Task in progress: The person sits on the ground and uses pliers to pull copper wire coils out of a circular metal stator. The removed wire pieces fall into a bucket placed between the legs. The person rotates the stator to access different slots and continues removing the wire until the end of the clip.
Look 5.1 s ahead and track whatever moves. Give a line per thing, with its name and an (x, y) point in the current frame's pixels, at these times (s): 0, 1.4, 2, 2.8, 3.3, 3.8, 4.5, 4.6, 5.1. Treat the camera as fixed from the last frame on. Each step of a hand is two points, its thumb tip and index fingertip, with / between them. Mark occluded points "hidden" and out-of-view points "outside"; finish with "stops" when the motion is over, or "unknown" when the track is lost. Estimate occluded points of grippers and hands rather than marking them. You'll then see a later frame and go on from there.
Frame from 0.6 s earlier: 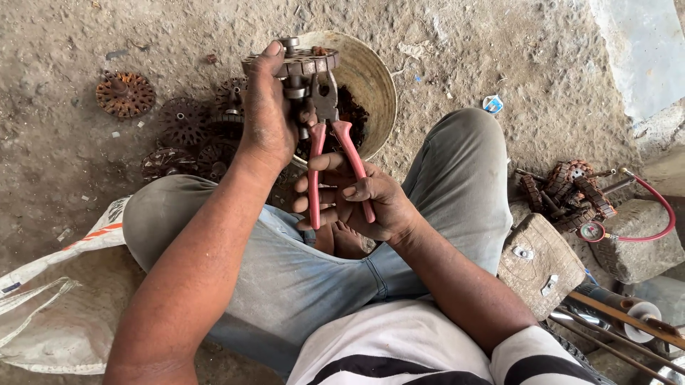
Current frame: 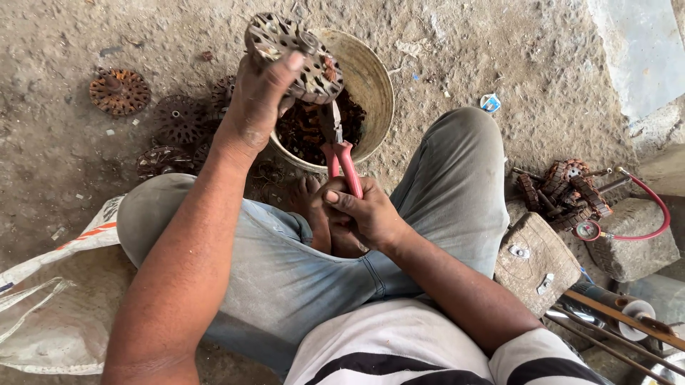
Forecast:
circular metal stator with shaft: (294, 59) (297, 56) (281, 57) (266, 46) (291, 52) (298, 64) (263, 62) (260, 58) (270, 67)
red-handled pliers: (337, 148) (340, 130) (341, 119) (337, 136) (342, 138) (352, 134) (343, 130) (343, 138) (320, 141)
copper wire coil piece: (330, 71) (328, 46) (317, 44) (303, 41) (329, 56) (329, 68) (329, 80) (338, 90) hidden
left hand: (292, 61)/(297, 70) (291, 54)/(303, 50) (312, 58)/(296, 82) (249, 49)/(271, 45) (269, 64)/(297, 63) (335, 90)/(313, 65) (239, 30)/(274, 69) (226, 29)/(273, 63) (250, 40)/(277, 71)
right hand: (331, 196)/(324, 201) (350, 186)/(320, 166) (350, 147)/(352, 145) (384, 203)/(317, 165) (387, 217)/(327, 173) (350, 169)/(350, 160) (351, 178)/(339, 155) (355, 182)/(331, 153) (355, 204)/(307, 160)

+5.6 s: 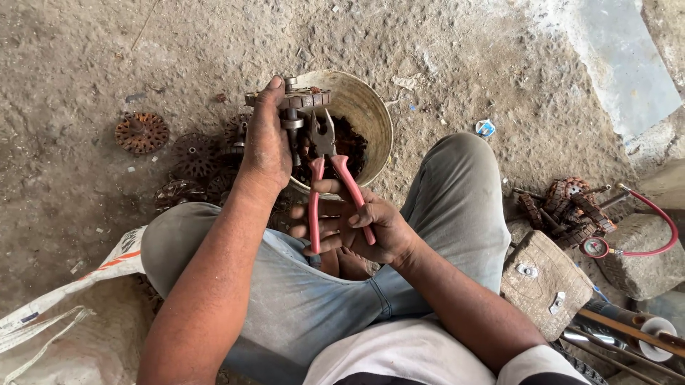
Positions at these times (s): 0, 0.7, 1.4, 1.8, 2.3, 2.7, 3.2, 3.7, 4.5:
circular metal stator with shaft: (290, 101) (309, 96) (282, 102) (273, 88) (316, 105) (310, 118) (301, 106) (275, 102) hidden
red-handled pliers: (327, 166) (350, 166) (343, 159) (336, 169) (367, 163) (344, 166) (358, 166) (333, 176) (348, 178)
left hand: (275, 85)/(302, 93) (300, 111)/(313, 100) (302, 91)/(296, 117) (246, 86)/(283, 94) (298, 126)/(320, 103) (342, 137)/(327, 122) (294, 90)/(307, 108) (245, 74)/(279, 101) unknown
right hand: (357, 222)/(313, 181) (343, 222)/(334, 222) (360, 192)/(355, 178) (389, 223)/(328, 204) (404, 223)/(369, 206) (341, 216)/(333, 212) (359, 200)/(338, 184) (363, 206)/(317, 187) (358, 206)/(335, 195)

